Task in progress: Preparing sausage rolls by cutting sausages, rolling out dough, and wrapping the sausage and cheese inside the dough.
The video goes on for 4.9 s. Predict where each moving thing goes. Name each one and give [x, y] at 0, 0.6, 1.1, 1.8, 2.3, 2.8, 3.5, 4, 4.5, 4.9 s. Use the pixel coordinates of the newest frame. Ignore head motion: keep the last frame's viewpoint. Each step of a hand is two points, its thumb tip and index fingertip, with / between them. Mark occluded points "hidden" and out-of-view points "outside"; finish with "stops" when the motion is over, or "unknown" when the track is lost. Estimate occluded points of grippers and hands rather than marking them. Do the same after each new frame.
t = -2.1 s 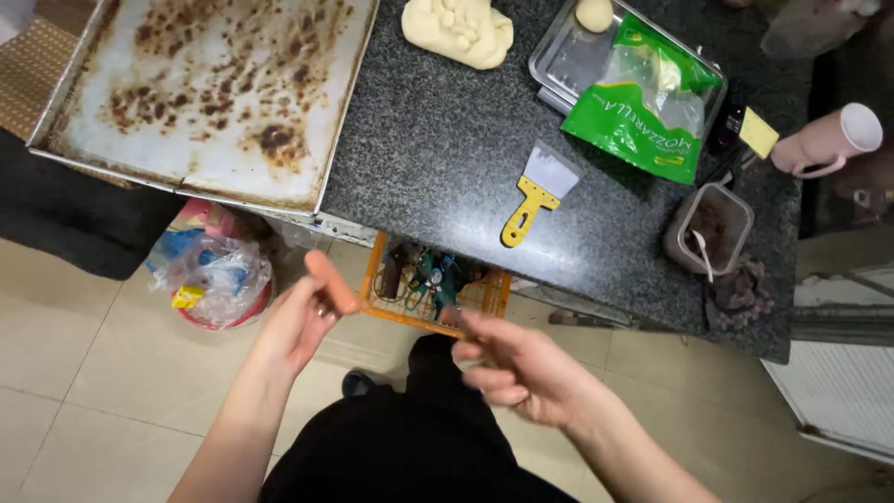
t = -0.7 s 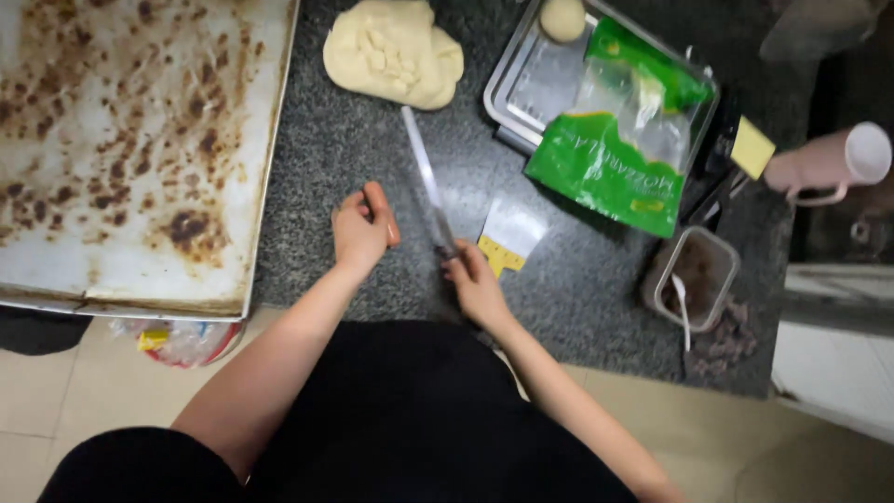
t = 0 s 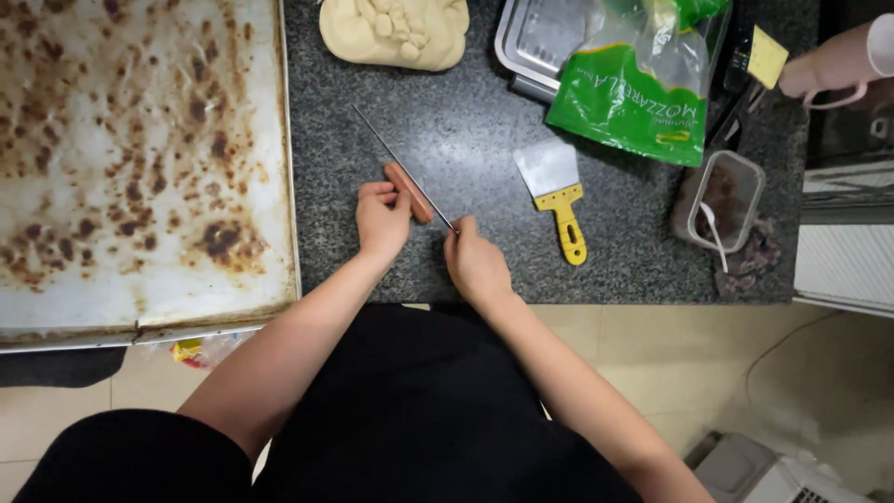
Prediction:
long knife with wooden handle: [426, 197] [423, 209] [421, 210] [424, 212] [418, 207] [417, 202] [414, 203] [416, 207] [395, 203] [390, 222]
left hand: [404, 193]/[390, 189] [404, 193]/[389, 189] [406, 193]/[388, 187] [406, 194]/[389, 186] [403, 194]/[385, 186] [407, 196]/[389, 187] [405, 195]/[386, 186] [371, 155]/[370, 138] [393, 124]/[394, 102] [373, 141]/[375, 108]
right hand: [451, 237]/[458, 233] [452, 254]/[456, 250] [450, 258]/[452, 251] [456, 263]/[459, 247] [450, 252]/[451, 241] [443, 238]/[447, 240] [440, 235]/[444, 237] [437, 236]/[443, 236] [432, 243]/[417, 219] [423, 252]/[427, 249]

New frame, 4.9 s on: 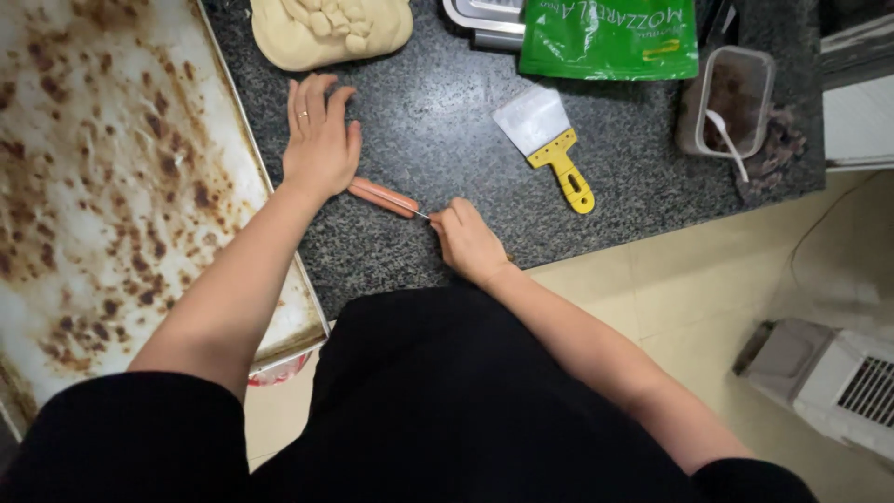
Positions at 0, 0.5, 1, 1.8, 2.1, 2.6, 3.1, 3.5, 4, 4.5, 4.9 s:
pink sausage: [383, 197] [383, 197] [383, 197] [378, 177] [373, 183] [396, 200] [403, 210] [402, 201] [397, 197] [401, 195] [413, 192]
long knife with wooden handle: [394, 204] [395, 209] [399, 208] [409, 175] [444, 152] [459, 185] [438, 184] [419, 176] [421, 166] [439, 152] [433, 149]
left hand: [354, 125]/[347, 90] [344, 136]/[348, 100] [346, 134]/[349, 101] [390, 178]/[365, 185] [383, 182]/[363, 187] [406, 199]/[385, 193] [409, 213]/[393, 201] [420, 214]/[397, 208] [414, 213]/[401, 205] [401, 200]/[406, 199] [411, 200]/[407, 201]
right hand: [435, 225]/[439, 221] [437, 229]/[439, 223] [437, 226]/[440, 222] [436, 207]/[439, 202] [469, 201]/[469, 196] [443, 235]/[455, 231] [418, 222]/[423, 223] [406, 229]/[419, 232] [416, 218]/[425, 219] [433, 209]/[430, 198] [417, 216]/[428, 195]

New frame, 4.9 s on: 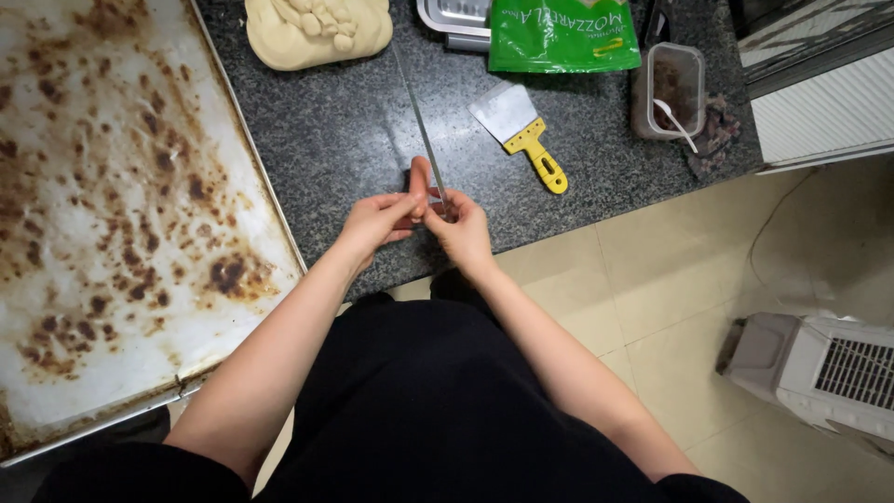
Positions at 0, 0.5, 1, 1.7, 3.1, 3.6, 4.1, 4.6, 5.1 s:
pink sausage: [419, 187] [418, 192] [424, 202] [414, 201] [376, 81] stops
long knife with wooden handle: [432, 154] [434, 154] [450, 164] [452, 156] outside stops
left hand: [417, 196]/[411, 200] [418, 218]/[409, 204] [413, 225]/[417, 212] [409, 210]/[404, 210] [353, 142]/[337, 146] [365, 165]/[347, 170] [384, 146]/[370, 149] [386, 152]/[373, 152] [387, 162]/[376, 161]
right hand: [422, 211]/[431, 193] [426, 210]/[436, 192] [433, 200]/[440, 191] [454, 183]/[449, 195] outside outside outside outside outside

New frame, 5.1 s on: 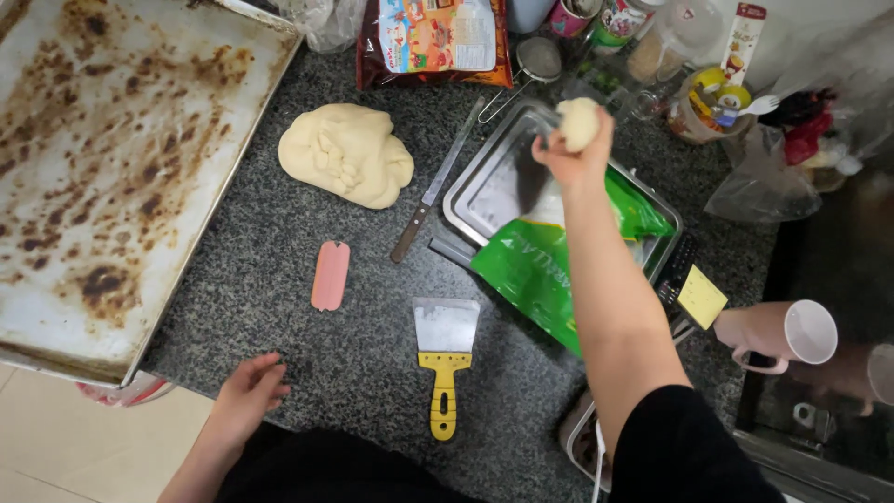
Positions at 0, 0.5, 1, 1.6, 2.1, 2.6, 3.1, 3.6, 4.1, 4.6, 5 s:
pink sausage: [330, 275] [330, 275] [330, 275] [330, 275] [332, 325] [368, 351] [338, 367] stops
small piece of dough: [577, 123] [422, 260] [286, 376] [253, 395] [256, 404] [312, 384] [326, 377] [330, 370] [328, 392] [298, 386] [318, 380]
gray rolling pin: [451, 253] [451, 253] [451, 253] [451, 253] [451, 253] [451, 253] [451, 253] [451, 253] [451, 253] [457, 282] [515, 328]
left hand: [275, 372]/[277, 361] [302, 355]/[307, 351] [276, 343]/[306, 352] [253, 341]/[271, 353] [283, 416]/[262, 391] [330, 400]/[321, 378] [349, 383]/[327, 370] [349, 384]/[320, 352] [347, 406]/[329, 369] [358, 410]/[364, 354] [342, 382]/[337, 325]
right hand: [598, 106]/[576, 107] [429, 236]/[427, 234] [294, 366]/[308, 345] [251, 383]/[280, 366] [313, 353]/[350, 320] [375, 356]/[409, 333] [380, 404]/[396, 390] [386, 410]/[388, 405] [454, 415]/[448, 401] [446, 324]/[440, 286] [446, 322]/[446, 296]

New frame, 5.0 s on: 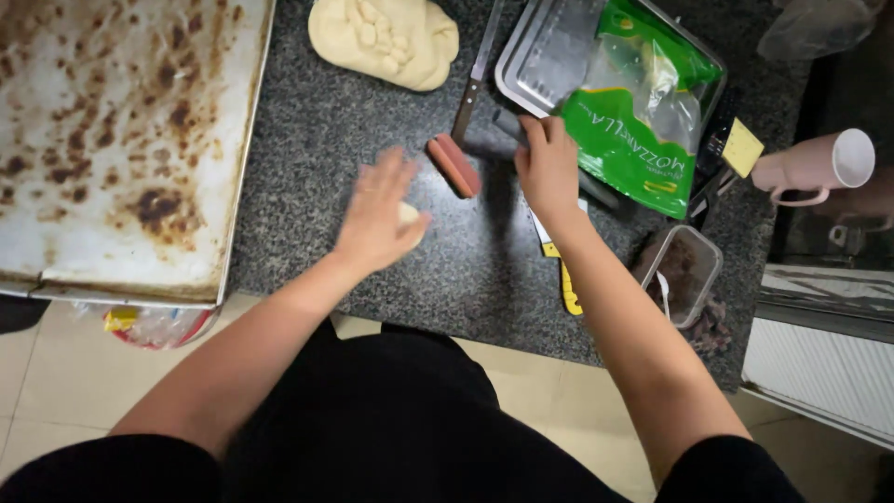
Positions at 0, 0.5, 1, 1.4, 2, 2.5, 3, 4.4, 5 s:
small piece of dough: [405, 219] [405, 236] [396, 241] [400, 242] [407, 243] [388, 229] stops
gray rolling pin: [562, 163] [513, 214] [498, 213] [496, 194] [439, 171] [413, 178] [393, 224] [394, 210] [396, 199]
left hand: [428, 220]/[413, 162] [404, 241]/[371, 222] [395, 246]/[366, 213] [416, 232]/[414, 211] [412, 237]/[406, 196] [336, 209]/[305, 168] [361, 201]/[340, 164] [356, 190]/[335, 132] [360, 172]/[340, 112]
right hand: [519, 151]/[521, 120] [517, 207]/[555, 180] [466, 224]/[469, 213] [472, 218]/[484, 205] [438, 198]/[442, 156] [436, 207]/[439, 180] [407, 214]/[413, 189] [418, 178]/[415, 140] [419, 159]/[418, 120]

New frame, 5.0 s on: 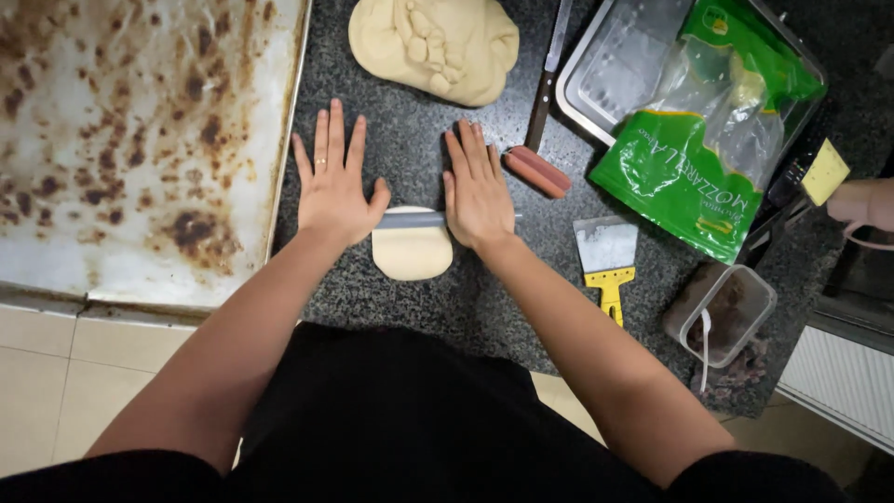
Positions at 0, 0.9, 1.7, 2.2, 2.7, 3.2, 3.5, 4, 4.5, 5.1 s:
gray rolling pin: [419, 219] [418, 209] [416, 215] [413, 209] [410, 224] [409, 226] [416, 248] [412, 290] [407, 298] [410, 319]
left hand: [380, 185]/[360, 117] [366, 145]/[360, 111] [369, 176]/[341, 117] [359, 146]/[346, 96] [368, 213]/[349, 154] [361, 196]/[343, 148] [366, 245]/[359, 223] [358, 264]/[339, 215] [364, 265]/[351, 216] [373, 312]/[348, 265]
right hand: [445, 173]/[447, 130] [448, 151]/[462, 119] [448, 167]/[461, 123] [442, 134]/[466, 98] [433, 194]/[453, 154] [425, 206]/[439, 180] [454, 253]/[442, 236] [441, 287]/[452, 239] [447, 255]/[456, 219] [441, 309]/[452, 270]

